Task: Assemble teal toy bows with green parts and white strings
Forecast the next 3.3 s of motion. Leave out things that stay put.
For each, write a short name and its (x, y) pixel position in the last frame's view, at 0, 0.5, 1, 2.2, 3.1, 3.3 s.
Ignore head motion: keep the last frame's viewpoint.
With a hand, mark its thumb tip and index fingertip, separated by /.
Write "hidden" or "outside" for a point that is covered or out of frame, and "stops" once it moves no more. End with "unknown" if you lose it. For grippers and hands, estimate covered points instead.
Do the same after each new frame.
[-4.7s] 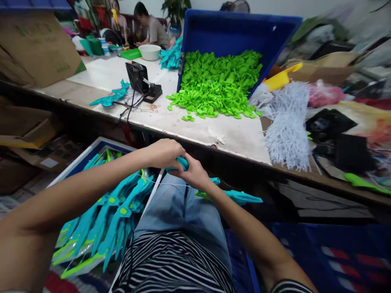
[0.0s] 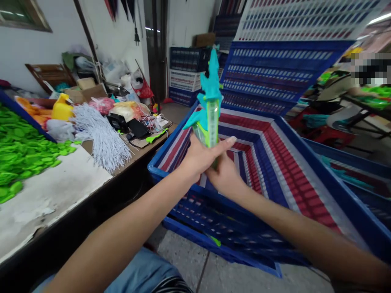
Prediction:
teal toy bow with green limbs: (211, 102) outside outside (58, 285) (54, 288) (55, 287)
teal toy bow with green limbs: (199, 122) hidden outside outside stops
small green plastic cap: hidden hidden hidden (15, 225) (56, 284) (59, 281)

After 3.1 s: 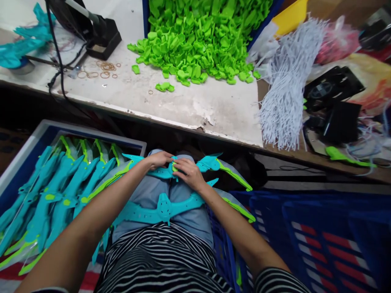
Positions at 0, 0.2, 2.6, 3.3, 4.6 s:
teal toy bow with green limbs: (173, 168) (173, 168) (180, 169) (183, 171) (183, 168)
left hand: (177, 161)/(178, 162) (180, 160)/(176, 163) (185, 171)/(178, 168) (190, 169)/(178, 166) (188, 174)/(177, 169)

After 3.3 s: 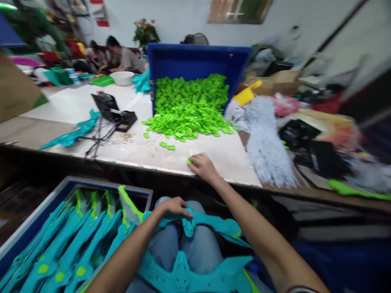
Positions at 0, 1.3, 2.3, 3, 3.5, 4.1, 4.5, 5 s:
small green plastic cap: (189, 162) hidden (182, 215) stops
small green plastic cap: (171, 147) (171, 147) (170, 148) (193, 163) (192, 205) (186, 273) (182, 275) hidden
left hand: (195, 219)/(183, 216) (194, 224)/(183, 219) (179, 266)/(178, 247) (185, 257)/(185, 247) (179, 272)/(185, 250) (191, 257)/(178, 264) (190, 264)/(179, 264) (189, 278)/(184, 266)
right hand: (191, 166)/(188, 163) (185, 227)/(187, 210) (171, 149)/(170, 148) (191, 165)/(189, 161) (191, 206)/(189, 201) (187, 288)/(182, 275) (181, 278)/(181, 266) (184, 276)/(184, 252)

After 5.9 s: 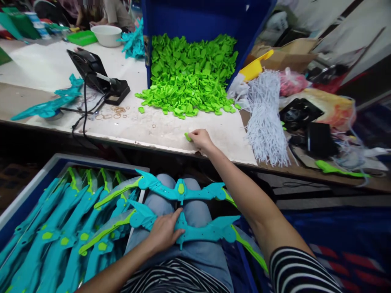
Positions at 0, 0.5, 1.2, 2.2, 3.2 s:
teal toy bow with green limbs: (181, 191) (181, 191) (181, 191) (178, 192) (174, 198)
teal toy bow with green limbs: (181, 229) (180, 229) (177, 231) (174, 225) (181, 226)
small green plastic cap: (188, 137) (195, 145) (177, 228) stops
left hand: (181, 230)/(181, 207) (180, 219)/(182, 211) (183, 219)/(180, 221) (180, 204)/(178, 194) (220, 216)/(215, 209)
right hand: (186, 133)/(187, 138) (191, 149)/(188, 147) (175, 236)/(174, 228) (244, 162)/(239, 162) (262, 248)/(260, 245)

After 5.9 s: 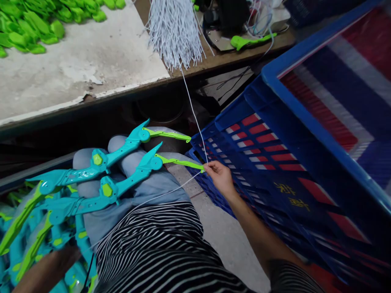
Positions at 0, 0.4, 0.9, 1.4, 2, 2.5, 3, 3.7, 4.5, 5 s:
teal toy bow with green limbs: (99, 164) (99, 164) (99, 162) (99, 162) (98, 160) (97, 159) (102, 159) (103, 157) (77, 167) (67, 173)
small green plastic cap: (98, 159) (98, 159) (98, 159) (98, 159) (98, 159) (88, 159) hidden hidden hidden hidden
white string: (160, 195) (96, 236) stops
white string: (194, 116) (190, 109) (189, 108) (187, 111) (136, 161) (144, 164) (108, 186) (105, 173) (94, 178) (90, 178)
right hand: (203, 165)/(204, 167) (197, 140)/(195, 141) (187, 139)/(185, 140) (188, 143)/(186, 142) (187, 144)/(192, 129) (99, 163)/(92, 155) (82, 168)/(76, 167) (80, 169)/(76, 167) outside outside

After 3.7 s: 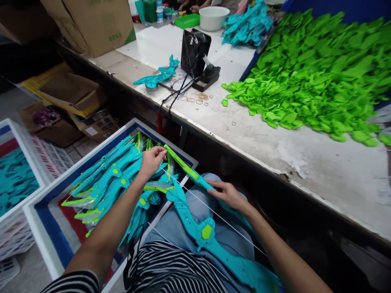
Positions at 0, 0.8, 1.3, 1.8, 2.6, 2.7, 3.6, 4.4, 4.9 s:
teal toy bow with green limbs: (225, 200) (219, 197) (211, 193) (204, 185) (180, 166) (179, 166) (235, 217) (233, 215) (233, 215)
teal toy bow with green limbs: (205, 234) (205, 234) (205, 234) (205, 234) (205, 234) (205, 234) (205, 234) (192, 215) (203, 250)
white string: (164, 238) (164, 238) (164, 238) (164, 238) (164, 238) (164, 238) (164, 238) (161, 239) (152, 265)
white string: (214, 211) (204, 203) (202, 199) (189, 137) (179, 146) (177, 146) (226, 219) (203, 208) (203, 208)
left hand: (167, 150)/(166, 153) (174, 152)/(169, 149) (173, 153)/(169, 151) (177, 153)/(182, 154) (176, 146)/(175, 152) (175, 145)/(172, 151) (176, 165)/(178, 168) (154, 223)/(152, 229) (125, 202)/(126, 195)
right hand: (207, 189)/(202, 181) (175, 152)/(172, 149) (171, 151)/(172, 155) (198, 116)/(199, 121) (172, 150)/(172, 148) (171, 153)/(171, 147) (181, 162)/(178, 165) (147, 196)/(142, 183) (151, 207)/(149, 194)

